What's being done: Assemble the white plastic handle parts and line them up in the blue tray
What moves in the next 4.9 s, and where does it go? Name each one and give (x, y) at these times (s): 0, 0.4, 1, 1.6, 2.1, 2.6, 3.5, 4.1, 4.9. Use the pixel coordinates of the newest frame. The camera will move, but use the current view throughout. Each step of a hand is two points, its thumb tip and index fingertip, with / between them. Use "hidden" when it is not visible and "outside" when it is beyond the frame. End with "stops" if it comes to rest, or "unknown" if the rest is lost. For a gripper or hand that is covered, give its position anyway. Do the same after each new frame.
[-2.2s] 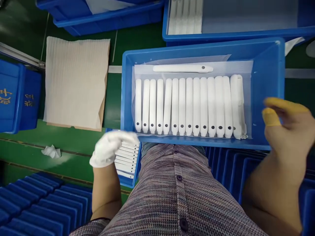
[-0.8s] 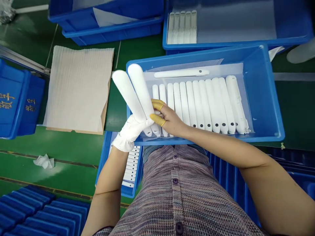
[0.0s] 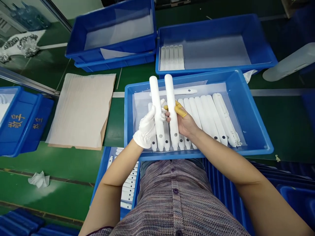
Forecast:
white plastic handle: (157, 113) (156, 114) (157, 114) (150, 110) (139, 128) (135, 131) (133, 125) stops
white plastic handle: (172, 111) (171, 113) (170, 112) (170, 104) (167, 114) (145, 127) (140, 113) stops
white plastic handle: (153, 131) (153, 131) (153, 131) (153, 131) (153, 131) (153, 131) (141, 132) (151, 107) (150, 116)
white plastic handle: (156, 125) (156, 125) (156, 125) (156, 125) (156, 125) (156, 125) (151, 131) (168, 106) (163, 110)
left hand: (155, 104)/(164, 102) (151, 104)/(163, 102) (152, 106)/(161, 103) (157, 113)/(168, 109) (139, 121)/(143, 111) (134, 122)/(139, 114) unknown
right hand: (171, 105)/(172, 102) (171, 104)/(170, 103) (169, 108)/(168, 100) (167, 119)/(164, 106) (165, 121)/(165, 102) (144, 127)/(143, 119) (139, 101)/(136, 98) (169, 103)/(165, 98) (166, 107)/(165, 102)

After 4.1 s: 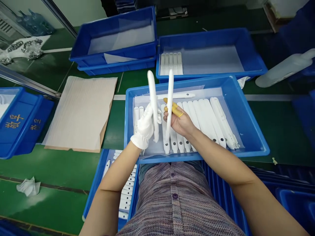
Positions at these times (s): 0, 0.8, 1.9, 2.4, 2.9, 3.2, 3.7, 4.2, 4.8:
white plastic handle: (154, 106) (152, 116) (147, 120) (152, 120) (149, 127) (148, 130) stops
white plastic handle: (169, 106) (165, 110) (161, 109) (162, 94) (152, 130) (152, 131) (151, 136) stops
white plastic handle: (166, 134) (166, 134) (166, 134) (166, 134) (166, 134) (162, 130) (156, 131) (141, 111) (154, 112)
white plastic handle: (173, 136) (173, 136) (173, 136) (173, 136) (173, 136) (167, 131) (161, 134) (175, 100) (166, 113)
left hand: (151, 104)/(157, 100) (149, 107)/(155, 106) (151, 112)/(160, 114) (154, 114)/(158, 114) unknown
right hand: (170, 105)/(165, 100) (166, 109)/(165, 104) (163, 114)/(165, 100) (157, 93)/(162, 84) (155, 128)/(152, 118) (161, 108)/(159, 106) (157, 97)/(153, 100) (174, 102)/(171, 98) (169, 105)/(169, 104)

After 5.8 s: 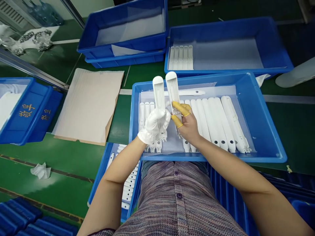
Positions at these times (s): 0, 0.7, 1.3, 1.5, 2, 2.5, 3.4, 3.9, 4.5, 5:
blue plastic tray: (205, 118) (205, 118) (205, 118) (205, 118) (205, 118) (205, 118) (205, 118) (205, 118) (205, 118) (193, 120)
white plastic handle: (160, 107) (165, 127) (165, 127) (147, 121) stops
white plastic handle: (175, 104) (173, 126) (172, 128) (173, 132) stops
white plastic handle: (187, 143) (187, 143) (185, 127) (187, 127) (161, 105) (168, 111) (165, 110) (159, 107) (178, 128) (176, 127)
white plastic handle: (191, 128) (191, 128) (192, 129) (194, 131) (188, 94) (181, 108) (176, 110) (175, 103) (184, 126) (183, 127)
left hand: (165, 110)/(172, 109) (169, 118)/(165, 106) (174, 123)/(173, 110) (190, 123)/(186, 111) (171, 107)/(174, 108) (164, 103)/(175, 103) (162, 103)/(168, 109) (166, 110)/(171, 119) (181, 120)/(176, 108) (182, 137)/(182, 120)
right hand: (172, 115)/(170, 103) (175, 125)/(172, 112) (180, 98)/(180, 101) (183, 92)/(177, 95) (184, 102)/(179, 99) (179, 102)/(177, 103) (174, 115)/(173, 101) (174, 118)/(170, 106) (182, 127)/(180, 116) (255, 117)/(265, 107)

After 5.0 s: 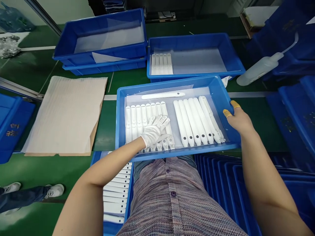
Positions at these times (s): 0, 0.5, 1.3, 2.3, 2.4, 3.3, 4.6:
blue plastic tray: (176, 118) (161, 117) stops
white plastic handle: (162, 126) (146, 126) (144, 111) stops
white plastic handle: (168, 125) (151, 125) (153, 123) stops
white plastic handle: (181, 123) (181, 123) (158, 113) (154, 110) (154, 109) (147, 106) (157, 124)
white plastic handle: (187, 123) (187, 123) (165, 112) (167, 107) (167, 107) (164, 102) (167, 122)
left hand: (169, 135)/(168, 120) (152, 133)/(152, 119) (173, 122)/(173, 122) (152, 105)/(162, 106) (152, 105)/(161, 106) (154, 111)/(164, 103) (164, 114)/(153, 103)
right hand: (225, 111)/(231, 102) (189, 102)/(185, 99) (161, 105)/(161, 100) (166, 101)/(166, 103) (166, 101)/(165, 103) (164, 115)/(162, 104) (166, 120)/(164, 110)

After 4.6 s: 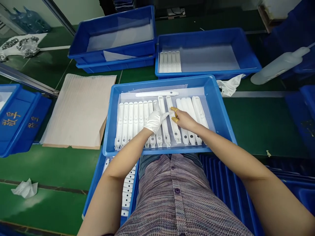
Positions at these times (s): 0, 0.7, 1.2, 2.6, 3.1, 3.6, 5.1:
white plastic handle: (164, 121) (164, 123) (165, 136) stops
white plastic handle: (174, 120) (171, 122) (171, 136) stops
white plastic handle: (182, 122) (183, 121) hidden (164, 102) (164, 106) (177, 123) (177, 136)
white plastic handle: (188, 121) (189, 124) (179, 100) (176, 101) (177, 100) (181, 123) (186, 135)
white plastic handle: (194, 120) (194, 120) (194, 120) (194, 120) (194, 120) (194, 120) (188, 103)
white plastic handle: (199, 116) (199, 116) (199, 116) (199, 116) (199, 116) (199, 116) (201, 103)
left hand: (171, 112)/(160, 100) (177, 123)/(172, 108) unknown
right hand: (173, 118)/(171, 108) (177, 94)/(177, 96) (179, 110)/(177, 102) (173, 113)/(173, 99) (178, 112)/(174, 99) (183, 121)/(179, 115) (198, 94)/(186, 98)

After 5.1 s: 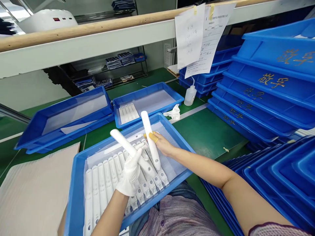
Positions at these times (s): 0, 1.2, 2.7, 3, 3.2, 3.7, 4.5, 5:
white plastic handle: (132, 151) (126, 156) (119, 156) (118, 158) (131, 158) (155, 159) (150, 164) (150, 164)
white plastic handle: (151, 140) (134, 148) (127, 148) (126, 149) (130, 146) (162, 154) (155, 162) (155, 162)
white plastic handle: (170, 146) (170, 146) (170, 146) (170, 146) (170, 146) (170, 146) (120, 161) (114, 154)
white plastic handle: (121, 144) (121, 144) (121, 144) (121, 144) (121, 144) (121, 144) (124, 142) (129, 140)
left hand: (144, 148)/(145, 144) (140, 154)/(135, 162) (125, 152)/(128, 146) (123, 156)/(130, 162) unknown
right hand: (146, 135)/(142, 139) (136, 125)/(137, 121) (135, 161)/(134, 148) (137, 160)/(132, 153) (141, 154)/(135, 144) (165, 154)/(159, 146) (131, 139)/(127, 137) (133, 145)/(129, 138)

